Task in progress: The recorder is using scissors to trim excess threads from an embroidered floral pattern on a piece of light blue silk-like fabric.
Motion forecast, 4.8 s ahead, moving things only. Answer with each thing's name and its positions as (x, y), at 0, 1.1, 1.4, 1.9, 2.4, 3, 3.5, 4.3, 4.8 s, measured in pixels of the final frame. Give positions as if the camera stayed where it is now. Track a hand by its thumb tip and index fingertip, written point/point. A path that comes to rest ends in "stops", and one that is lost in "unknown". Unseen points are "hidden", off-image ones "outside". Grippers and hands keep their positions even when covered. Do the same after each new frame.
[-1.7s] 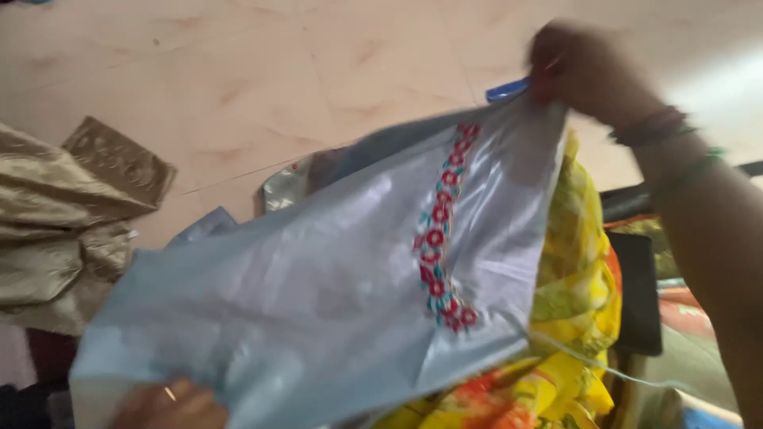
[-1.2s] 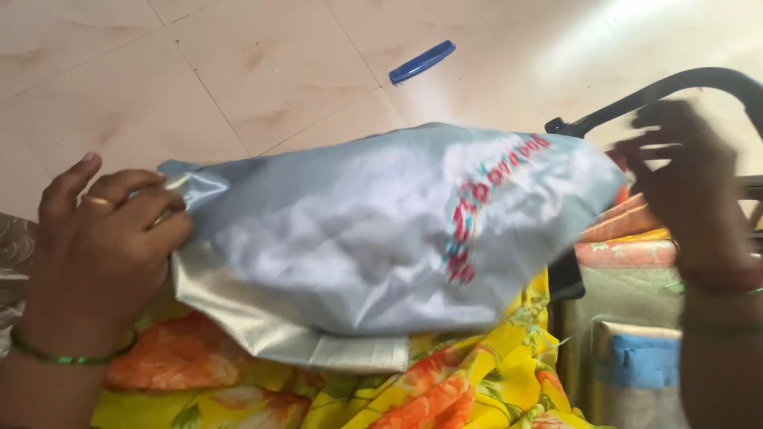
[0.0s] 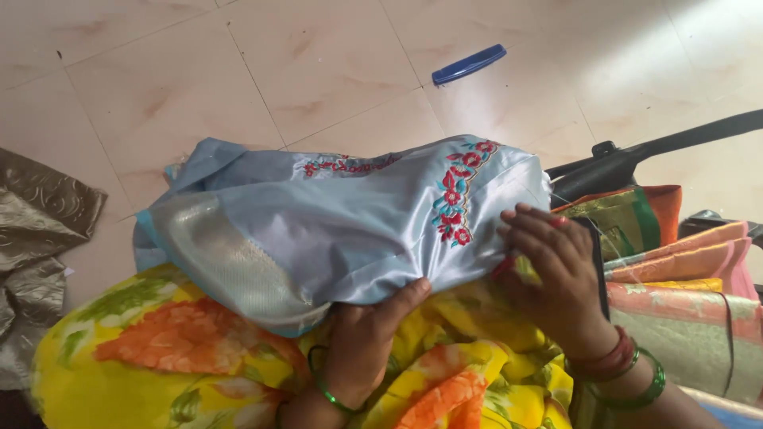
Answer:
light blue embroidered fabric: (352, 226) (324, 225) (316, 232) (314, 240) (318, 240) (320, 243) (322, 243) (321, 246) (318, 251)
small red-handled scissors: (505, 265) (428, 298) (438, 261) (433, 271) (434, 270) (434, 268) (433, 267) (428, 270) (454, 248)
left hand: (418, 286)/(409, 276) (351, 298)/(347, 276) (334, 267)/(352, 240) (353, 271)/(354, 246) (360, 279)/(365, 258) (371, 281)/(370, 266) (382, 290)/(376, 271) (378, 286)/(383, 277) (382, 302)/(381, 289)
right hand: (502, 259)/(502, 230) (428, 305)/(400, 265) (445, 283)/(445, 254) (452, 297)/(445, 268) (445, 296)/(448, 276) (446, 292)/(452, 275) (445, 281)/(454, 273) (440, 289)/(432, 266) (457, 266)/(455, 229)

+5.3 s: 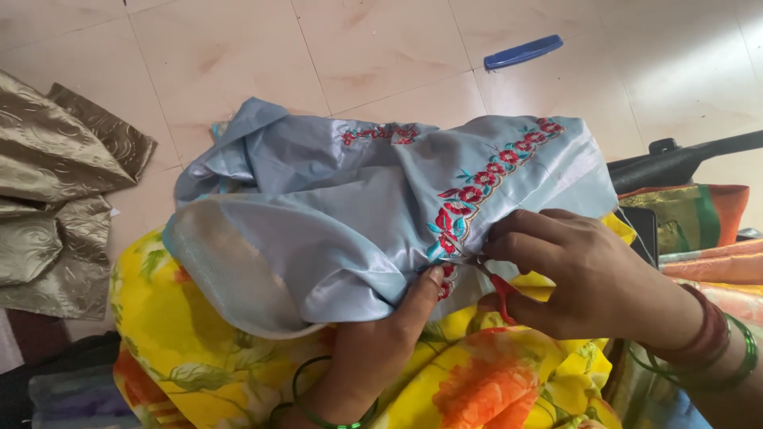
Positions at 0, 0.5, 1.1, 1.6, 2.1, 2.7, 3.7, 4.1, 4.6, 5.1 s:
small red-handled scissors: (484, 271) (485, 260) (500, 280) (486, 272) (503, 277) (533, 248) (506, 269) (487, 280) (491, 269) (490, 269)
left hand: (432, 289)/(436, 269) (434, 286)/(438, 265) (436, 282)/(433, 278) (436, 299)/(435, 280) (431, 287)/(427, 284) (432, 290)/(425, 280) (422, 293)/(421, 291) (425, 297)/(422, 283) (425, 295)/(420, 284) (428, 302)/(426, 291)
right hand: (504, 299)/(489, 259) (501, 285)/(493, 256) (516, 313)/(510, 270) (503, 304)/(499, 269) (517, 314)/(513, 271) (521, 287)/(539, 248) (515, 305)/(520, 268) (501, 308)/(499, 271) (507, 303)/(504, 262) (498, 295)/(507, 267)

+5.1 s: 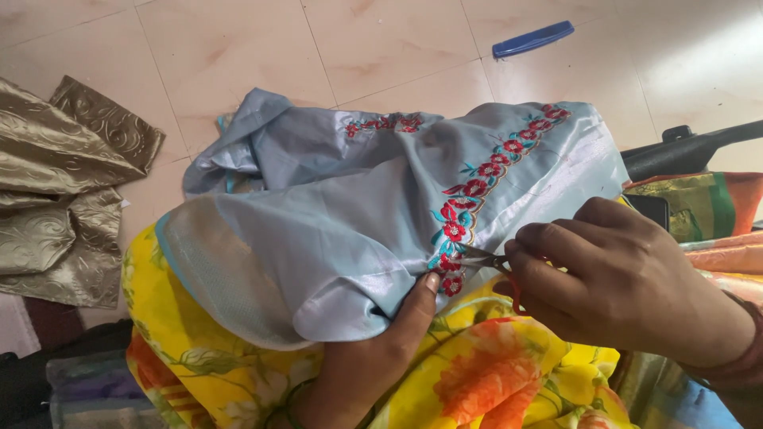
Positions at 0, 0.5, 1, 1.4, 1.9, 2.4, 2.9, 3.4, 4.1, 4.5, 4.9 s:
small red-handled scissors: (501, 265) (496, 265) (518, 278) (496, 279) (529, 249) (489, 282) (494, 267) (498, 285) (530, 266) (488, 289) (621, 220)
left hand: (436, 297)/(434, 286) (441, 295)/(435, 287) (436, 290)/(433, 285) (436, 291)/(436, 289) (434, 288)/(427, 281) (437, 288)/(433, 283) (434, 288)/(434, 271) (438, 291)/(433, 289) (437, 299)/(437, 287) (441, 295)/(434, 291) (426, 285)/(425, 278)
right hand: (509, 291)/(519, 263) (507, 294)/(510, 259) (534, 312)/(526, 270) (515, 308)/(508, 273) (524, 294)/(530, 251) (508, 315)/(503, 276) (508, 296)/(515, 268) (511, 326)/(511, 283) (522, 314)/(529, 267) (511, 322)/(499, 283) (597, 259)/(601, 209)

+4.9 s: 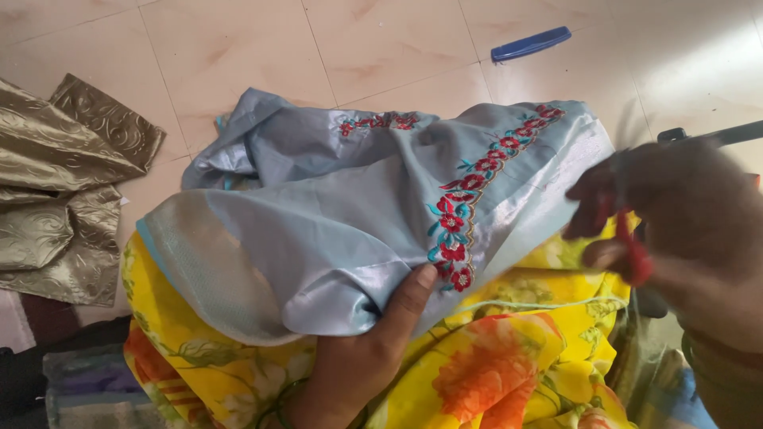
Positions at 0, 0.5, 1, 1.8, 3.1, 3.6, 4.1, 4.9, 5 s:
small red-handled scissors: (625, 220) (570, 219) (579, 144) (483, 274) (520, 239) (484, 273) (469, 275) (470, 283) (470, 282)
left hand: (428, 284)/(428, 276) (392, 292)/(391, 276) (415, 308)/(417, 294) (412, 316)/(409, 306) (399, 316)/(400, 293) (403, 323)/(405, 313) (404, 326)/(404, 321) stops
right hand: (600, 259)/(605, 209) (549, 243)/(545, 226) (549, 164)/(575, 94) (499, 296)/(468, 256) (512, 265)/(523, 229) (497, 295)/(489, 250) (490, 306)/(473, 267) (480, 317)/(468, 269) (479, 315)/(467, 267)

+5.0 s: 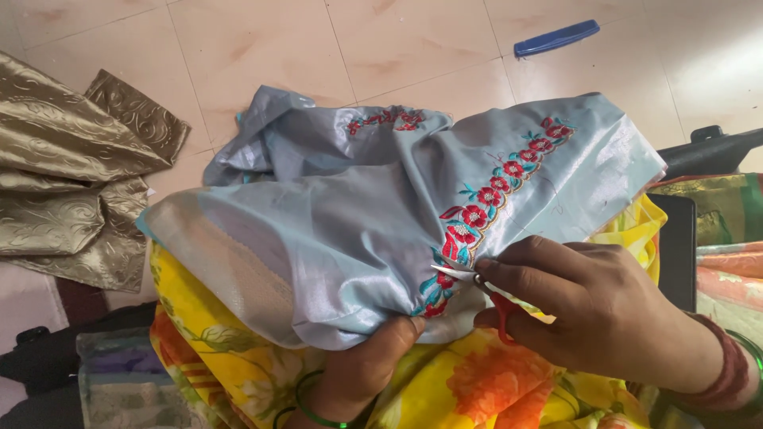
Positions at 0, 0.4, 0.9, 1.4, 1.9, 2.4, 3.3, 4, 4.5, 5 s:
small red-handled scissors: (484, 286) (519, 272) (485, 279) (484, 289) (482, 288) (515, 277) (496, 261) (517, 247) (483, 283) (500, 295)
left hand: (415, 329)/(419, 321) (412, 323)/(414, 308) (416, 330)/(420, 326) (415, 328)/(419, 327) (422, 330)/(421, 330) (412, 320)/(411, 306) (396, 329)/(393, 297) (396, 340)/(391, 300) (398, 331)/(395, 313) (384, 330)/(382, 294)
right hand: (492, 320)/(481, 272) (515, 309)/(515, 257) (504, 314)/(489, 271) (505, 314)/(491, 274) (489, 324)/(485, 284) (520, 309)/(520, 278) (535, 265)/(509, 258) (527, 281)/(513, 235) (525, 312)/(487, 273) (523, 320)/(502, 282)

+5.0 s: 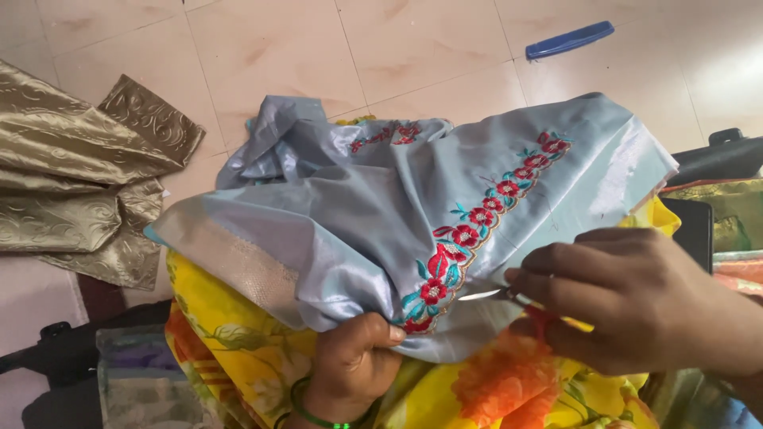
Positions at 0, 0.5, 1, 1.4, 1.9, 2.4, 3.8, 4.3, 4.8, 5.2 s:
light blue embroidered fabric: (391, 224) (393, 221) (392, 219) (393, 224) (396, 223) (393, 222) (390, 218) (383, 194) (370, 103) (341, 102)
small red-handled scissors: (513, 297) (490, 283) (541, 247) (510, 266) (519, 263) (571, 210) (504, 313) (559, 161) outside (460, 38)
left hand: (394, 329)/(392, 293) (398, 328)/(393, 298) (394, 302)/(381, 259) (406, 317)/(402, 299) (415, 320)/(411, 293) (427, 325)/(403, 257) (412, 315)/(405, 285) (380, 227)/(391, 176) (403, 42)/(411, 36) (395, 64)/(402, 54)
right hand: (536, 323)/(515, 284) (521, 321)/(499, 279) (528, 285)/(544, 233) (519, 294)/(517, 254) (526, 291)/(524, 256) (558, 264)/(559, 225) (546, 339)/(511, 300) (537, 176)/(542, 132) (469, 10)/outside (465, 56)/(445, 11)

